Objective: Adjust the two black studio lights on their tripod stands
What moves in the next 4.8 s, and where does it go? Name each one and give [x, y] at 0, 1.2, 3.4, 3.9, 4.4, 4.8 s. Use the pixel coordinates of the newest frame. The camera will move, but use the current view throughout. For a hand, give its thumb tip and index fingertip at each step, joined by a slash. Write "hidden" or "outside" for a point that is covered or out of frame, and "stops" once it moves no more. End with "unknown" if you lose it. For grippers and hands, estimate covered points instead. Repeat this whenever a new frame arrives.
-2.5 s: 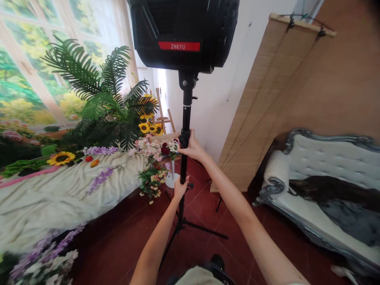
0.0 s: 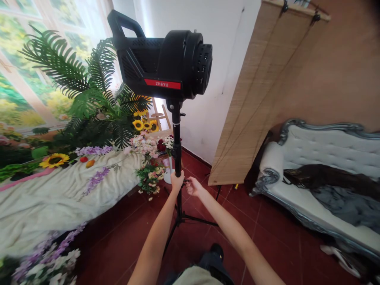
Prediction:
black ZHEYU studio light on stand: [167, 65] [168, 67] [176, 74] [176, 74] hidden hidden
left hand: [183, 171]/[183, 175] [183, 171]/[182, 176] outside outside unknown

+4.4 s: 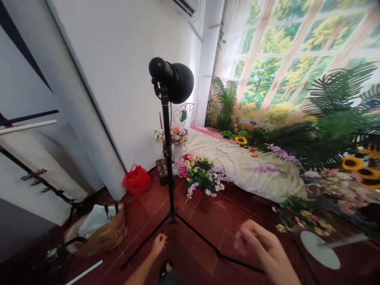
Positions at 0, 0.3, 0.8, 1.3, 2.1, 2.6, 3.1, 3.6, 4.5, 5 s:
left hand: [169, 234]/[167, 239] [165, 180]/[163, 179] [173, 156]/[172, 157] [174, 161]/[173, 165] [173, 170]/[173, 173] stops
right hand: [230, 224]/[226, 235] [182, 184]/[181, 193] [174, 170]/[175, 177] [173, 172]/[173, 175] [174, 172]/[174, 176] [178, 178]/[172, 174] [176, 175]/[174, 173] [175, 177]/[172, 174] [172, 157]/[178, 145] [159, 142]/[162, 143]

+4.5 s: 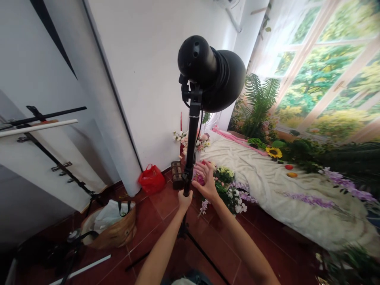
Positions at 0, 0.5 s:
right hand: [195, 185]/[204, 168] [180, 162]/[184, 163]

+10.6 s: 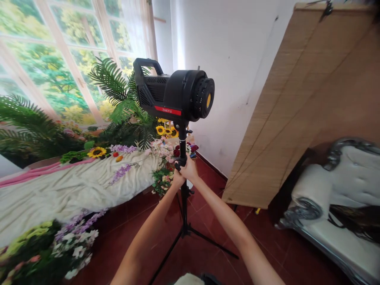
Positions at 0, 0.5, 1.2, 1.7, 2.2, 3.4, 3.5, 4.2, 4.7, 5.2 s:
black ZHEYU studio light on stand: [177, 94] [177, 96] [179, 131] [179, 129] stops
left hand: [189, 169]/[186, 167] [192, 189]/[189, 188] [190, 191]/[188, 191] [192, 188]/[189, 190] [192, 189]/[189, 191] [190, 187]/[188, 190] [190, 187]/[188, 191] [190, 186]/[189, 189] [191, 186]/[189, 188] [191, 192]/[189, 190]
right hand: [177, 162]/[181, 158] [178, 165]/[181, 161] [181, 182]/[183, 177] [196, 190]/[197, 187] [194, 196]/[195, 193] [194, 189]/[193, 195] [194, 188]/[192, 199] [193, 197]/[194, 192] [193, 195]/[193, 190] [195, 194]/[196, 190]

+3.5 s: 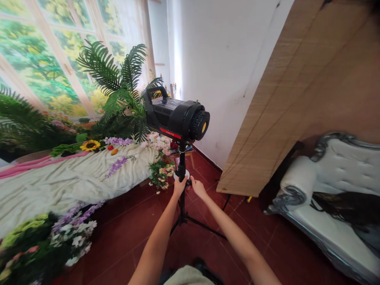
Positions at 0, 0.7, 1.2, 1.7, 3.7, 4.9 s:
right hand: [191, 177]/[189, 187] [190, 185]/[191, 181] [191, 184]/[190, 179] [193, 182]/[193, 179] unknown

